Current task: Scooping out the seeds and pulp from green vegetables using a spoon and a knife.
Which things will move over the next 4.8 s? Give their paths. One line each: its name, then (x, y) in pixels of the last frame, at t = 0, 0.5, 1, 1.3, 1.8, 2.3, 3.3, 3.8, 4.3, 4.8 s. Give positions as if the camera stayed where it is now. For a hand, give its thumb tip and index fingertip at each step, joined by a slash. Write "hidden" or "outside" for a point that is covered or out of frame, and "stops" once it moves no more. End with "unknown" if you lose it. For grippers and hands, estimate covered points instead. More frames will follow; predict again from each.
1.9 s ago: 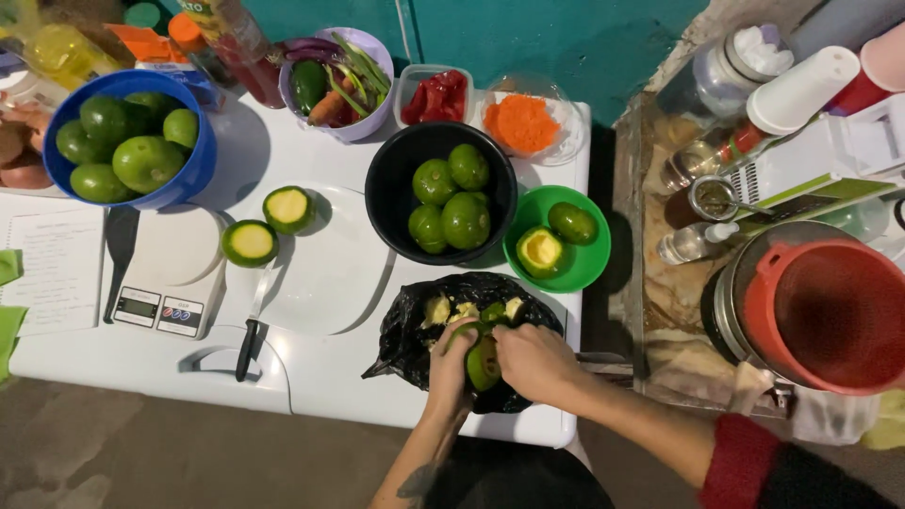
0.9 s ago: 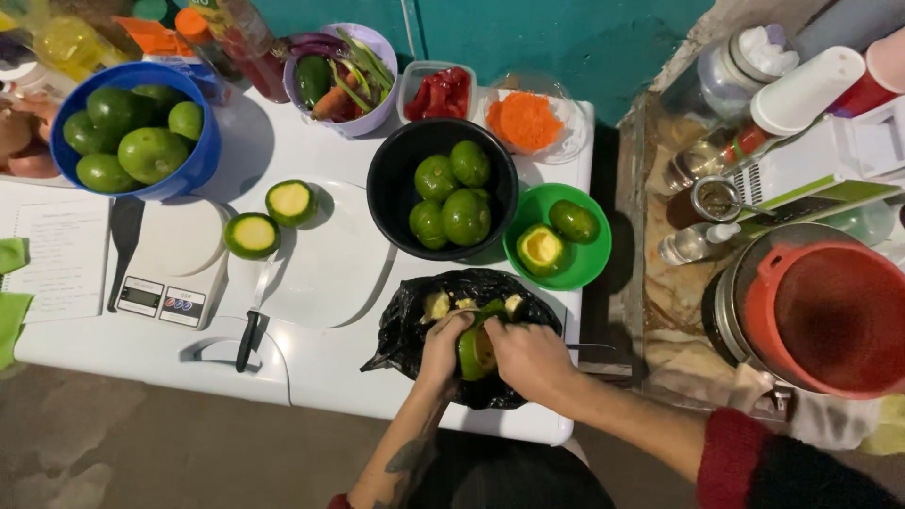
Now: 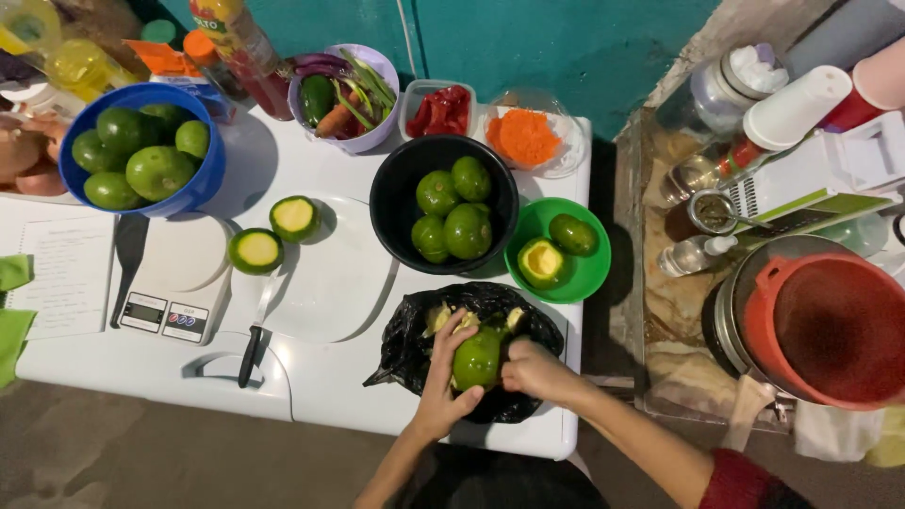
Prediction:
round green zucchini with cut top: (478, 361) (470, 359) (468, 359) (468, 363) (455, 355) (441, 361) (462, 370) (461, 371) (457, 365) (455, 360)
metal spoon: (559, 376) (561, 373) (527, 402) (530, 433) (519, 418) (509, 419) (538, 353) (551, 371) (540, 366) (551, 381)
left hand: (481, 384)/(470, 333) (454, 325)/(481, 331) (479, 367)/(473, 325) (476, 389)/(477, 333) (471, 373)/(462, 329) (423, 333)/(441, 330) (447, 335)/(467, 340) (449, 341)/(469, 341) (447, 339)/(467, 338) (446, 340)/(458, 324)
right hand: (500, 368)/(509, 373) (498, 370)/(493, 348) (488, 388)/(491, 398) (487, 390)/(491, 401) (480, 383)/(486, 388) (477, 376)/(479, 390) (486, 365)/(482, 352) (489, 370)/(492, 368) (484, 368)/(483, 359) (478, 363)/(486, 376)

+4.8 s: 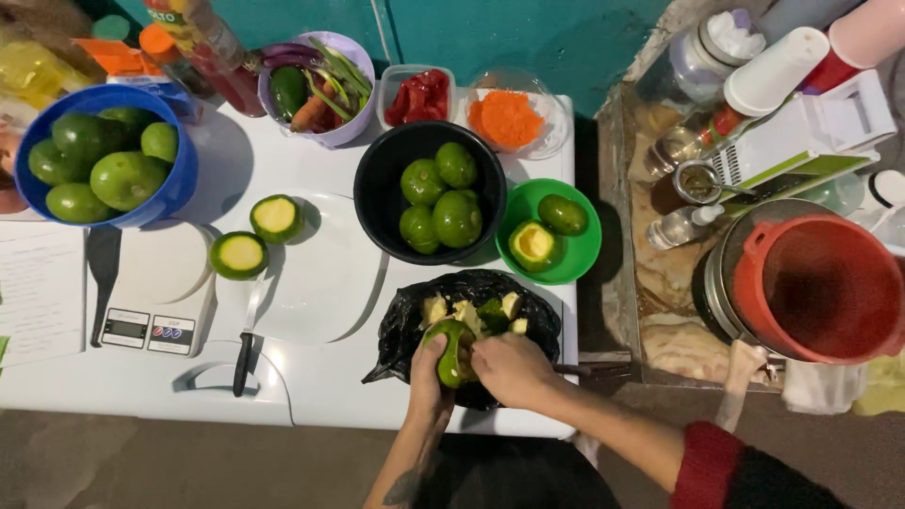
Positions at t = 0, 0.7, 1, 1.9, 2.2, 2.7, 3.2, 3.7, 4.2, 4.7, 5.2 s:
metal spoon: (549, 368) (541, 339) (535, 338) (536, 348) (533, 343) (554, 354) (518, 405) (498, 407) (529, 325) (541, 353) (520, 398)
left hand: (441, 334)/(451, 317) (425, 327)/(454, 327) (427, 325)/(454, 327) (433, 324)/(453, 319) (443, 316)/(455, 313) (456, 334)/(458, 315) (451, 362)/(458, 314) (452, 353)/(443, 314) (431, 318)/(453, 321) (446, 327)/(459, 318) (462, 360)/(466, 315)
right hand: (474, 355)/(483, 368) (480, 357)/(482, 347) (486, 367)/(484, 359) (479, 362)/(478, 352) (479, 345)/(481, 341) (483, 358)/(498, 366) (470, 369)/(490, 377) (471, 358)/(482, 370) (482, 344)/(476, 331) (475, 361)/(485, 367) (472, 380)/(488, 387)

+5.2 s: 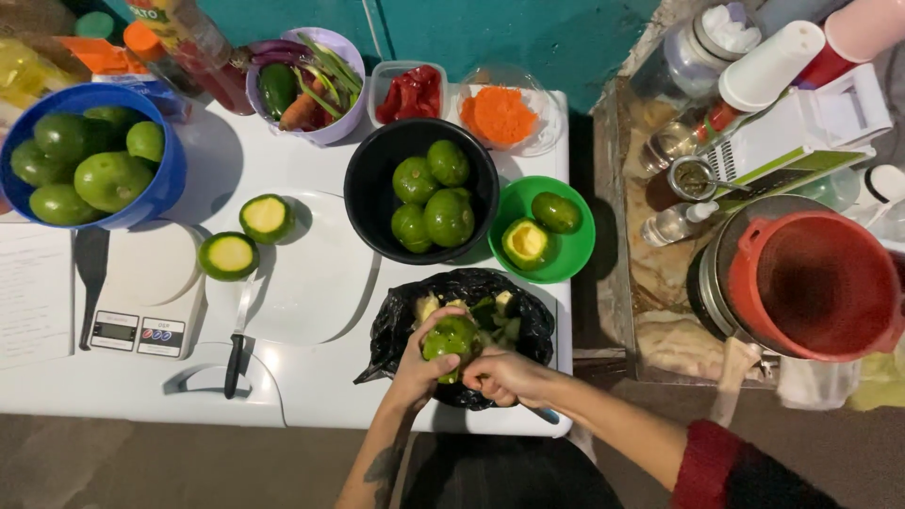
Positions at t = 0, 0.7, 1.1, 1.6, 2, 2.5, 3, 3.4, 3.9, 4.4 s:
round green zucchini with cut top: (451, 345) (423, 341) (414, 337) (421, 337) (428, 337) (449, 343) (420, 330) stops
metal spoon: (518, 397) (501, 371) (547, 336) (503, 327) (502, 310) (537, 329) (532, 355) (545, 344) stops
left hand: (459, 361)/(462, 315) (419, 339)/(425, 302) (380, 323)/(423, 309) (398, 308)/(428, 312) (403, 308)/(434, 311) (437, 316)/(460, 317) (414, 318)/(429, 308) (373, 316)/(417, 299) (366, 312)/(435, 301) (382, 311)/(447, 305)
right hand: (469, 379)/(485, 387) (470, 359)/(477, 375) (508, 346)/(509, 336) (463, 356)/(467, 345) (464, 357)/(476, 347) (470, 355)/(485, 366) (486, 347)/(499, 362) (500, 340)/(514, 345) (488, 350)/(515, 328) (502, 329)/(513, 323)

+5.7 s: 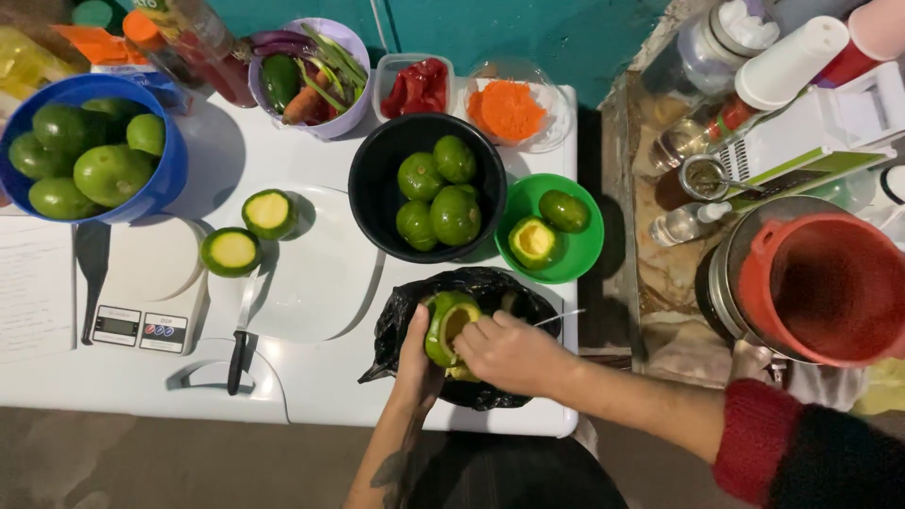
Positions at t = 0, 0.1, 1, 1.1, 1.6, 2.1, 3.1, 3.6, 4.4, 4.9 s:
round green zucchini with cut top: (452, 328) (454, 332) (460, 335) (455, 336) (436, 333) (429, 341) (456, 351) (463, 344) (443, 325) (433, 320)
metal spoon: (532, 327) (537, 311) (560, 356) (535, 359) (554, 346) (549, 329) (529, 318) (546, 296) (529, 301) (517, 305)
left hand: (419, 311)/(454, 305) (422, 311)/(452, 304) (466, 330)/(456, 302) (458, 338)/(452, 302) (464, 361)/(429, 298) (383, 320)/(439, 308) (426, 319)/(474, 322) (430, 316)/(474, 321) (414, 300)/(453, 303) (395, 296)/(439, 296)
right hand: (478, 346)/(480, 339) (490, 347)/(493, 338) (479, 356)/(490, 364) (482, 355)/(491, 368) (504, 333)/(522, 343) (508, 348)/(525, 314) (484, 347)/(490, 344) (497, 329)/(502, 330) (500, 328)/(475, 310) (503, 331)/(478, 318)

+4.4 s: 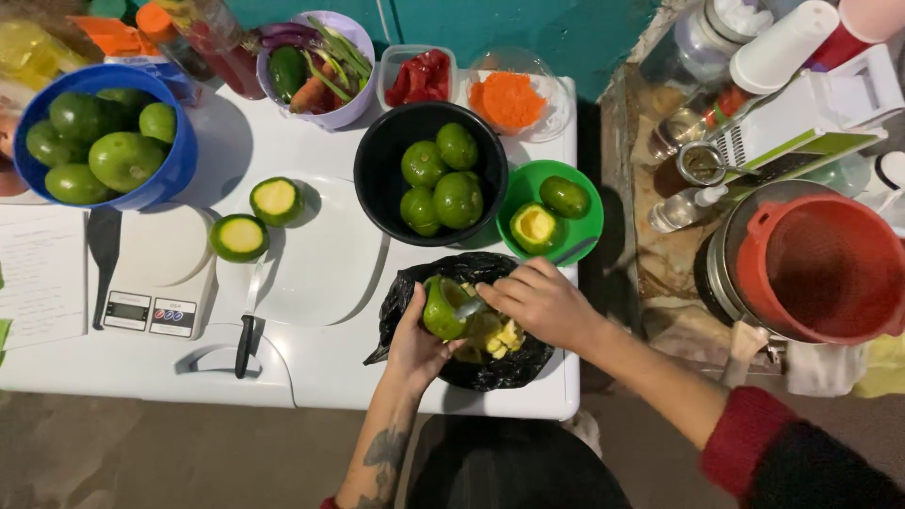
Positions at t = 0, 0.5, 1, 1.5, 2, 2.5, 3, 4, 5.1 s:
round green zucchini with cut top: (445, 308) (435, 303) (439, 300) (475, 318) (528, 220) stops
round green zucchini with cut top: (239, 238) (239, 238) (239, 238) (239, 238) (239, 238) (236, 243) (253, 250) (464, 338) (470, 336)
metal spoon: (529, 280) (518, 286) (515, 280) (528, 243) (538, 210) (584, 283) (568, 314) (538, 324) (544, 344)
black-handled knife: (249, 315) (249, 315) (249, 315) (249, 315) (249, 315) (249, 315) (241, 339) (249, 343) (249, 343)
left hand: (417, 283)/(455, 287) (398, 279)/(440, 279) (402, 280)/(443, 282) (437, 297)/(472, 298) (408, 306)/(404, 288) (254, 246)/(202, 245) (280, 252)/(219, 234) (439, 308)/(466, 306) (468, 334)/(468, 298)
right hand: (501, 307)/(476, 290) (504, 312)/(479, 298) (506, 308)/(479, 293) (477, 354)/(477, 275) (514, 247)/(548, 185) (563, 276)/(567, 258) (550, 300)/(545, 293) (506, 336)/(495, 320) (501, 347)/(508, 361)

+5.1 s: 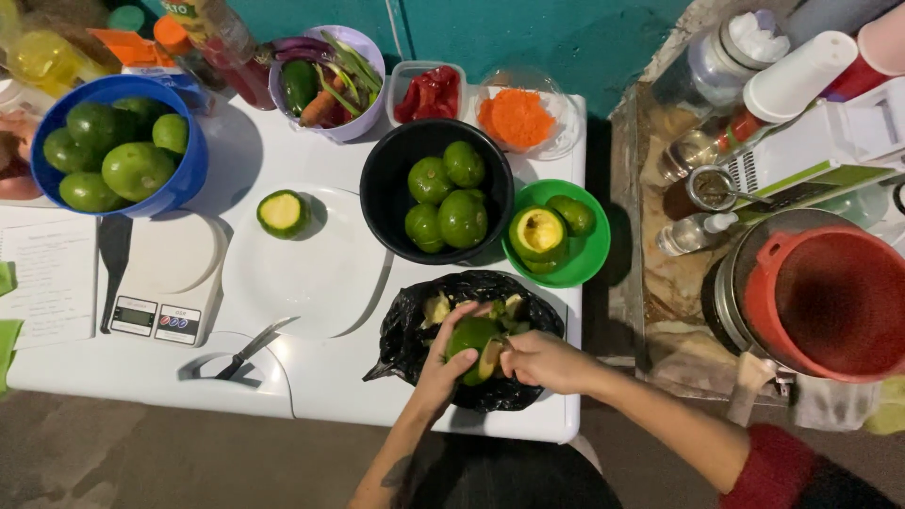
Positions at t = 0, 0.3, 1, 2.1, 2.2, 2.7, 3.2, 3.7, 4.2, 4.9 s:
round green zucchini with cut top: (474, 349) (477, 344) (473, 341) (452, 348) (445, 350) (462, 359) (460, 356) (472, 352) (472, 343) (476, 351)
metal spoon: (549, 359) (569, 328) (553, 358) (528, 380) (537, 382) (547, 355) (551, 366) (561, 349) (541, 371) (553, 377)
left hand: (472, 347)/(474, 310) (470, 306)/(493, 322) (473, 344)/(473, 303) (436, 328)/(437, 315) (424, 328)/(430, 314) (448, 327)/(463, 321) (457, 343)/(458, 320) (464, 323)/(480, 314) (478, 344)/(476, 318) (474, 322)/(479, 313)
right hand: (505, 360)/(513, 374) (516, 349)/(509, 333) (499, 348)/(506, 369) (493, 354)/(498, 373) (493, 352)/(499, 355) (492, 359)/(485, 345) (489, 355)/(498, 357) (507, 352)/(503, 340) (492, 357)/(497, 373) (497, 355)/(498, 356)

